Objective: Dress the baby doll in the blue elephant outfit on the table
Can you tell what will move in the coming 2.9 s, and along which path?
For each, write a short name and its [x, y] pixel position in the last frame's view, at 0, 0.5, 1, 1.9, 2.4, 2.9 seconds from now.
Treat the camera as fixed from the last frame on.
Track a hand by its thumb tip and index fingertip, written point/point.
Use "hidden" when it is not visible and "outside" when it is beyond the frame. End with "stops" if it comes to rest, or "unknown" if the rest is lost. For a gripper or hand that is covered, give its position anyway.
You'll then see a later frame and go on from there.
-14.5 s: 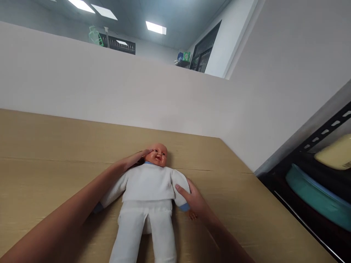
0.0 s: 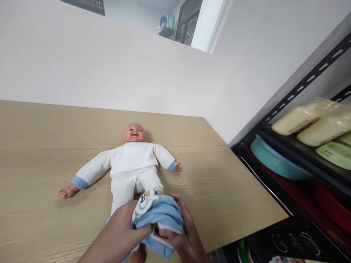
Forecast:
blue elephant overalls: [156, 219] [157, 215] [157, 217] [149, 215] [145, 211] [139, 213]
left hand: [148, 225]/[151, 223] [152, 221]/[152, 226] [150, 227]/[151, 227] [140, 223]/[147, 203] [147, 218]/[149, 195] [112, 210]/[113, 216]
right hand: [167, 231]/[161, 204] [176, 209]/[164, 208] [174, 215]/[168, 221] [164, 212]/[163, 211] [166, 220]/[161, 201] [158, 189]/[161, 187]

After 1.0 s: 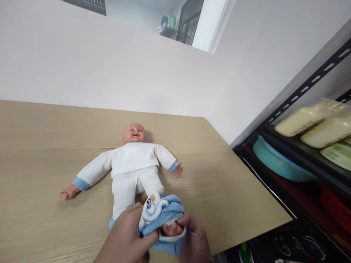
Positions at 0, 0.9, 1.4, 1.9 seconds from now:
blue elephant overalls: [159, 221] [151, 218] [147, 214] [141, 216]
left hand: [152, 231]/[153, 230] [141, 227]/[149, 206] [149, 221]/[150, 197] [114, 213]/[114, 219]
right hand: [176, 218]/[171, 225] [166, 215]/[165, 213] [168, 224]/[163, 204] [160, 191]/[163, 189]

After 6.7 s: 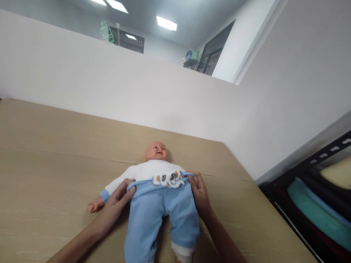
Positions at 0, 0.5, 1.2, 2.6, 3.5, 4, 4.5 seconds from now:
baby doll in white clothes: [160, 183] [160, 183] [147, 181] [154, 187] stops
blue elephant overalls: [163, 205] [159, 205] [152, 206] [144, 208] stops
left hand: [137, 187]/[138, 188] [137, 176]/[136, 184] [127, 175]/[128, 178] [140, 158]/[136, 159] [116, 175]/[123, 173] [118, 174]/[119, 171] [125, 165]/[125, 160]
right hand: [188, 177]/[186, 177] [172, 172]/[172, 173] [122, 174]/[111, 174] [139, 159]/[134, 166] unknown

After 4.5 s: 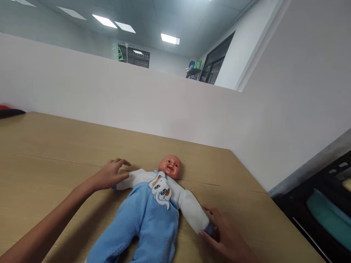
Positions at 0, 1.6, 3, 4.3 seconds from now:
blue elephant overalls: [148, 219] [146, 221] [151, 215] [152, 210]
left hand: [130, 174]/[131, 168] [182, 198]/[177, 194] [170, 175]/[172, 177] [137, 187]/[135, 193]
right hand: [203, 233]/[200, 210] [183, 197]/[186, 198] unknown

